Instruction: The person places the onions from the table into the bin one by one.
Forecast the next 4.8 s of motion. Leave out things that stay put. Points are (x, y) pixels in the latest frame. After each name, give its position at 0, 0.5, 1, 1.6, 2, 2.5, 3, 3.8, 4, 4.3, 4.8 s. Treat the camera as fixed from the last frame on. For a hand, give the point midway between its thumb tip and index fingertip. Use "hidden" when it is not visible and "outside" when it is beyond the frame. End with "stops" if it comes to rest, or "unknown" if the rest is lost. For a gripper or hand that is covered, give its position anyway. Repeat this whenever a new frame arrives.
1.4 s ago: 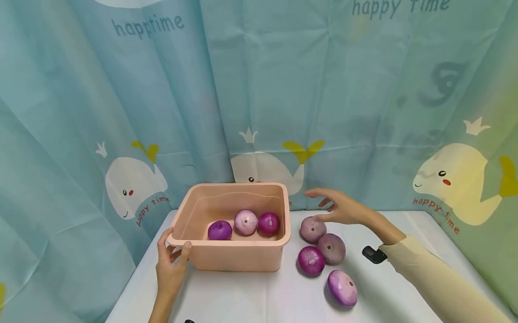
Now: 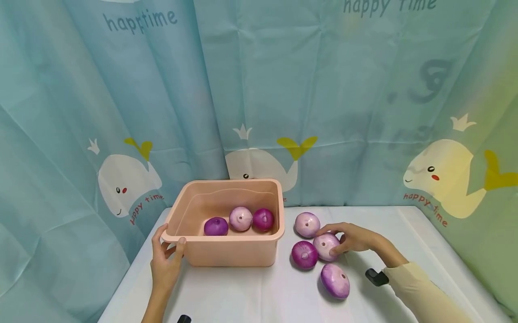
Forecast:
pale purple onion: (327, 247) (327, 247) (326, 248) (337, 227) (341, 193) (339, 176) (319, 177) (257, 185) (249, 189) (239, 195) (233, 203)
right hand: (325, 246) (324, 246) (324, 246) (335, 227) (338, 193) (338, 177) (318, 177) (255, 185) (247, 189) (236, 197) (230, 201)

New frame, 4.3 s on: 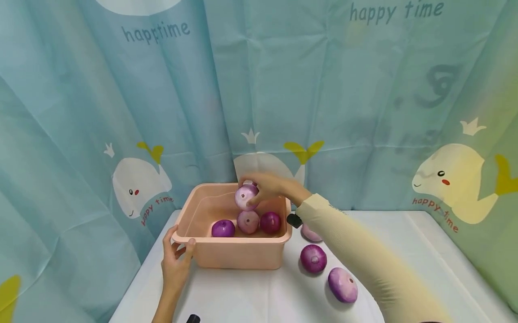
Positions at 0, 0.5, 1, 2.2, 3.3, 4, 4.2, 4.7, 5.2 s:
pale purple onion: (247, 197) (242, 205) (267, 236) (267, 236) (267, 236) hidden hidden hidden hidden
right hand: (244, 199) (238, 204) (244, 196) (303, 191) (315, 227) stops

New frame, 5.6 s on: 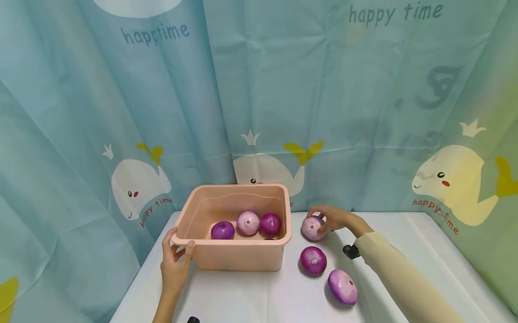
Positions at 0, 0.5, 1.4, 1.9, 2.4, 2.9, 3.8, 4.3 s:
pale purple onion: (313, 229) (312, 213) (310, 180) (308, 174) (291, 177) (253, 197) (250, 237) (250, 237)
right hand: (314, 228) (311, 213) (312, 180) (309, 175) (289, 177) (251, 197) (249, 193) (296, 188)

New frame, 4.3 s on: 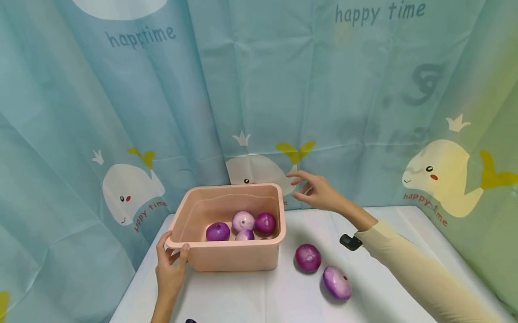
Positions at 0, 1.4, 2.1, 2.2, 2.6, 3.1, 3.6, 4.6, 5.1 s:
dark magenta onion: (308, 258) (307, 259) (308, 258) (308, 258) (310, 247) (312, 213) (310, 205) (304, 179) (268, 185)
right hand: (288, 188) (308, 256) (308, 258) (308, 257) (310, 247) (311, 214) (312, 204) (308, 179) (270, 183)

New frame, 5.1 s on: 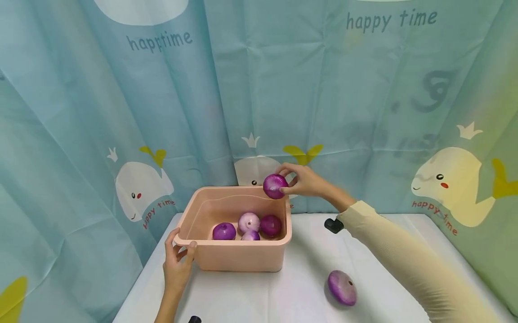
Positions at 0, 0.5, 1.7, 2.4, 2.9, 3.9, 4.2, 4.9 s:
dark magenta onion: (275, 187) (247, 200) (226, 222) stops
flat purple and white onion: (342, 288) (342, 288) (342, 288) (342, 288) (342, 288) (340, 289) (337, 270) (327, 201)
right hand: (277, 185) (248, 197) (263, 198) (323, 233) (340, 274) (339, 289) (334, 270) (325, 202)

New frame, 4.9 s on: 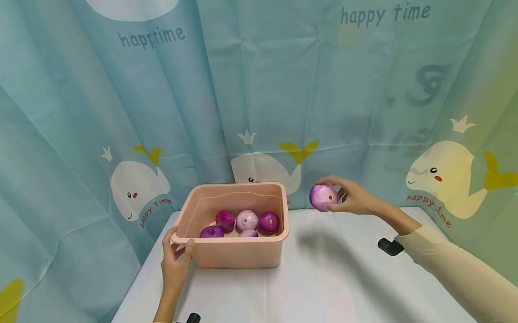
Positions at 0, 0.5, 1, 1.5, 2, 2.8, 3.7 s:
flat purple and white onion: (324, 196) (316, 185) (281, 182) (244, 190) (233, 198) (225, 228) (225, 228)
right hand: (322, 198) (314, 185) (279, 182) (240, 191) (227, 199) (228, 195) (311, 187)

